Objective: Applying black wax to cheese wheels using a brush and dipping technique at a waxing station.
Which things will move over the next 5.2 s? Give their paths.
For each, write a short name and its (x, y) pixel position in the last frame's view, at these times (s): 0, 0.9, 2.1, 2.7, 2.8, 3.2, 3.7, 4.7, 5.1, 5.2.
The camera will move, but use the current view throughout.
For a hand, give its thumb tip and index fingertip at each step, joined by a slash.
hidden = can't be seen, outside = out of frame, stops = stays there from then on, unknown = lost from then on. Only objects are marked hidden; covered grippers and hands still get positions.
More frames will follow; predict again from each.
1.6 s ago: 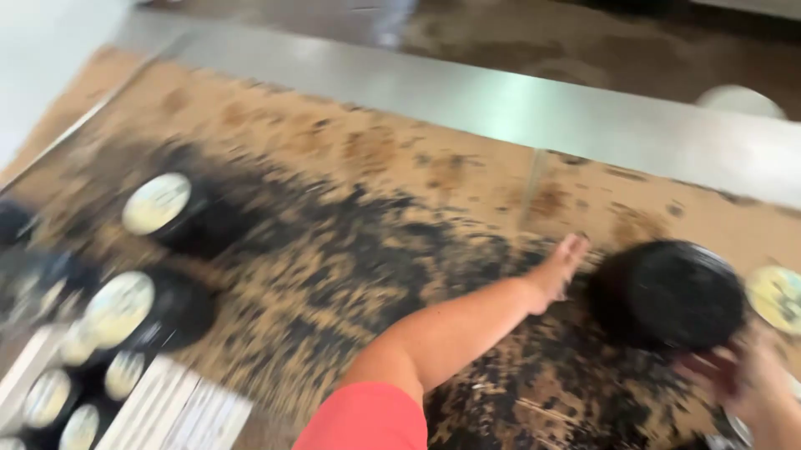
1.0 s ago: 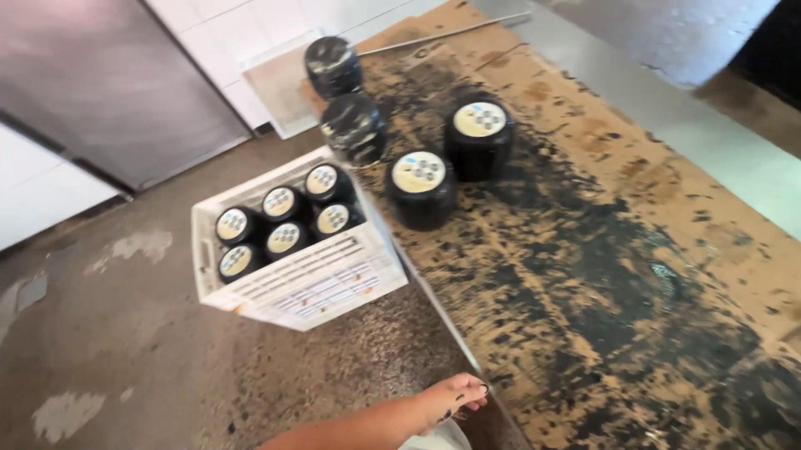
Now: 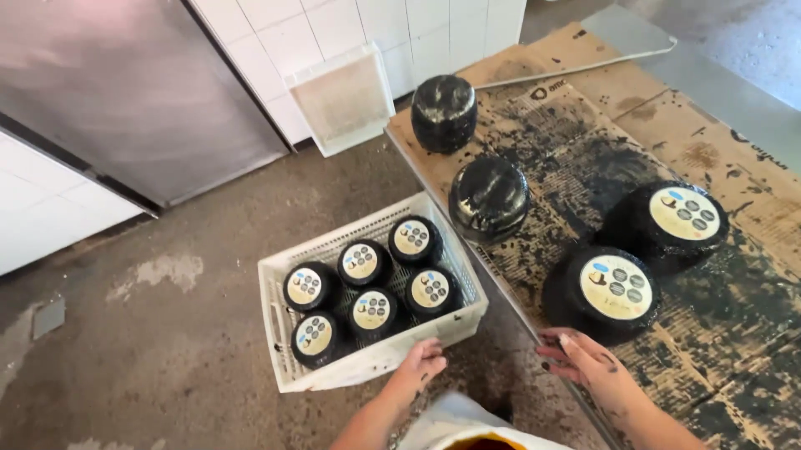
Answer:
black waxed cheese wheel without label: (489, 199) (489, 199) (494, 194) (476, 240) (477, 270) outside outside outside stops
left hand: (442, 354)/(439, 340) (458, 216)/(458, 192) (458, 151)/(469, 163) (449, 200)/(458, 203) (450, 228)/(460, 231) (590, 409)/(597, 398) outside outside outside outside
right hand: (563, 334)/(542, 333) (525, 344)/(518, 353) (532, 199)/(532, 208) (526, 242)/(520, 245) (533, 276)/(529, 275) outside outside outside outside outside

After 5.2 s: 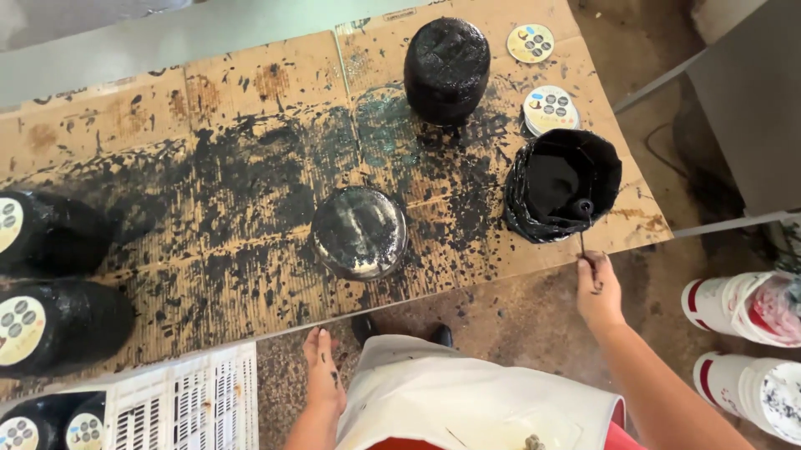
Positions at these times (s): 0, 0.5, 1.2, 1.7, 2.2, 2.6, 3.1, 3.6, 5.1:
small paint roller with black handle: (582, 235) (562, 187) (564, 205) (598, 200) (422, 216) (422, 240) (394, 239) (379, 235) (334, 250)
left hand: (322, 332)/(321, 327) (313, 342)/(313, 338) (309, 345)/(308, 339) (314, 353)/(311, 347) (293, 360)/(293, 353) (267, 366)/(271, 359) (268, 351)/(273, 345) (258, 348)/(265, 343) (235, 351)/(244, 346)
right hand: (581, 262)/(580, 257) (571, 211)/(563, 211) (574, 220)/(563, 222) (602, 224)/(591, 224) (438, 232)/(423, 230) (432, 254)/(421, 255) (404, 253)/(398, 256) (390, 259)/(398, 256) (340, 281)/(343, 268)

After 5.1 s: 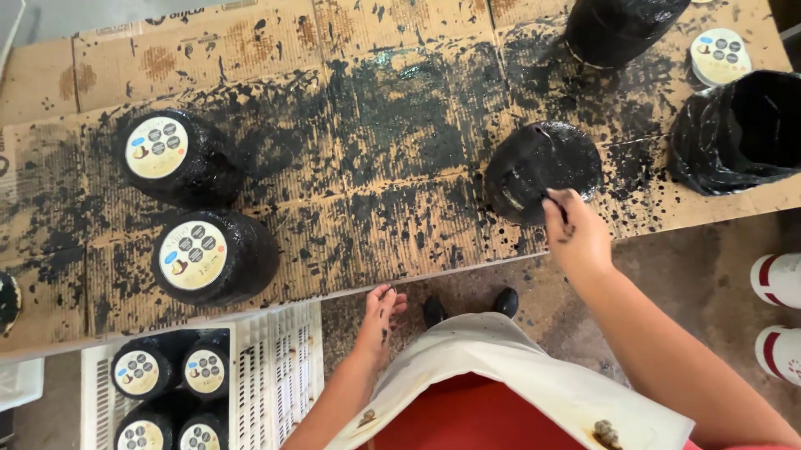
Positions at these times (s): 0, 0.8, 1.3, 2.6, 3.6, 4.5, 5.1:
small paint roller with black handle: (543, 184) (560, 215) (551, 221) (521, 237) (560, 238) (587, 189) (598, 200)
left hand: (390, 291)/(386, 288) (383, 298)/(381, 295) (383, 301)/(380, 298) (375, 306)/(371, 302) (412, 289)/(403, 283) (464, 302)/(452, 296) (480, 307)/(468, 300)
right hand: (549, 216)/(551, 203) (561, 240)/(563, 234) (552, 243)/(558, 238) (528, 258)/(529, 268) (582, 252)/(575, 262) (620, 193)/(618, 217) (629, 200)/(619, 201)

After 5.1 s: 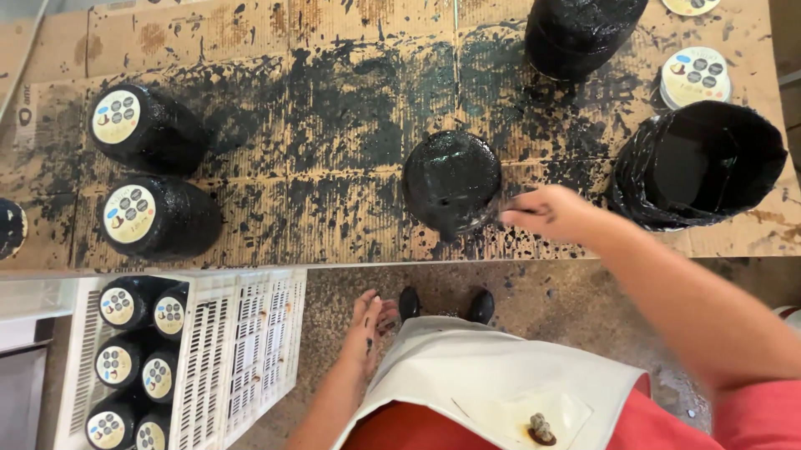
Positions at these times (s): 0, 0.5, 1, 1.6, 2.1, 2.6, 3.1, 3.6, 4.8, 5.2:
small paint roller with black handle: (484, 215) (476, 232) (571, 181) (701, 182) (747, 185) (734, 172) (707, 167) (698, 190) (509, 210) (522, 214)
left hand: (376, 300)/(376, 292) (375, 311)/(374, 302) (376, 315)/(375, 307) (386, 310)/(385, 303) (388, 312)/(387, 304) (388, 316)/(387, 308) (394, 316)/(391, 306) (395, 314)/(392, 304) (393, 322)/(388, 316) (386, 318)/(381, 313)
right hand: (507, 219)/(511, 219) (509, 238)/(520, 246) (599, 198)/(607, 206) (713, 194)/(714, 216) (754, 206)/(735, 232) (741, 189)/(747, 196) (713, 192)/(718, 203) (706, 201)/(712, 209) (531, 217)/(527, 211) (546, 239)/(550, 230)

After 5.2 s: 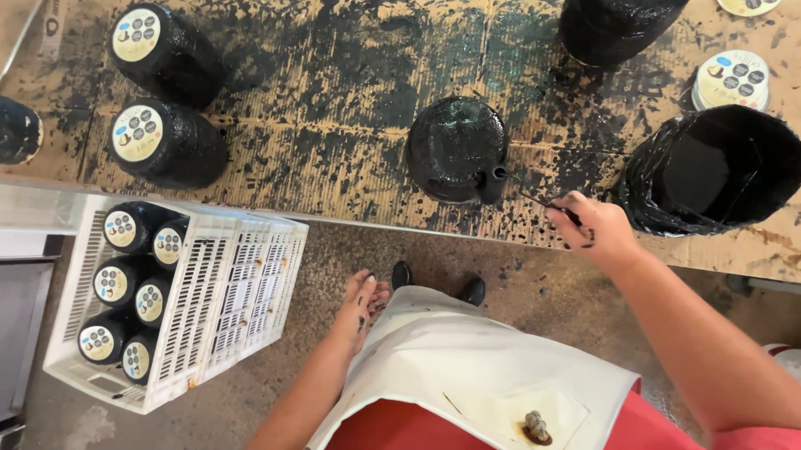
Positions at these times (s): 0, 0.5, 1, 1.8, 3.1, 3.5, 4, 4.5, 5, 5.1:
small paint roller with black handle: (523, 191) (500, 213) (497, 218) (521, 200) (528, 173) (526, 153) (514, 212) (515, 209) (487, 230) (486, 230)
left hand: (372, 276)/(369, 273) (368, 278)/(366, 275) (363, 285)/(359, 281) (356, 291)/(353, 284) (372, 267)/(368, 264) (372, 260)/(365, 256) (363, 254)/(357, 253) (337, 240)/(335, 239) (346, 181)/(350, 179) (357, 172)/(363, 173)
right hand: (544, 220)/(549, 211) (518, 228)/(528, 230) (510, 232)/(519, 232) (534, 215)/(542, 232) (537, 199)/(543, 203) (538, 185)/(541, 185) (519, 234)/(528, 245) (510, 233)/(523, 240) (484, 253)/(485, 260) (482, 252)/(483, 259)

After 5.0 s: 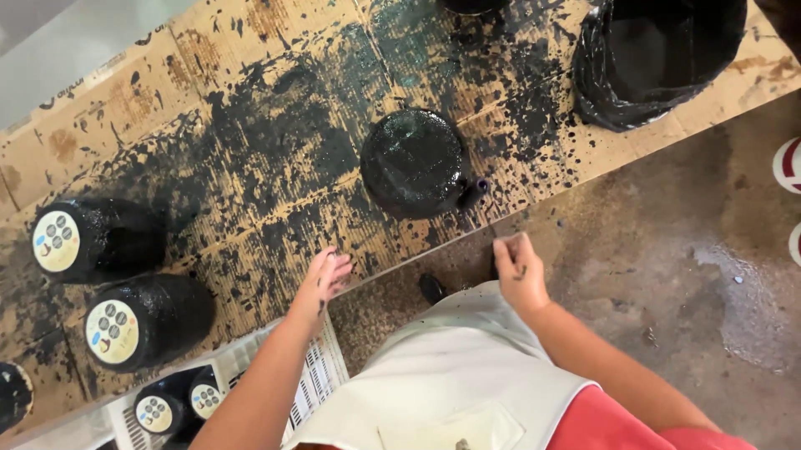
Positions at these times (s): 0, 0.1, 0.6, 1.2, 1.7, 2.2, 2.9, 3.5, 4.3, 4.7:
black waxed cheese wheel without label: (414, 164) (414, 164) (416, 165) (415, 152) (444, 118) (438, 115) stops
small paint roller with black handle: (487, 217) (486, 218) (505, 176) (484, 210) (493, 136) (493, 142) (496, 181) (491, 149) (489, 107) (507, 174)
left hand: (333, 254)/(334, 248) (338, 240)/(343, 235) (349, 201)/(369, 207) (336, 169)/(360, 177) (353, 95)/(382, 106) (353, 86)/(382, 104) (350, 90)/(382, 104) (349, 92)/(382, 105) (347, 142)/(378, 135) (333, 61)/(351, 72)
right hand: (498, 240)/(502, 246) (496, 241)/(499, 246) (521, 202)/(526, 205) (508, 236)/(515, 233) (509, 163)/(516, 168) (518, 169)/(533, 182) (518, 194)/(532, 201) (506, 174)/(512, 172) (514, 117)/(511, 118) (528, 194)/(538, 201)

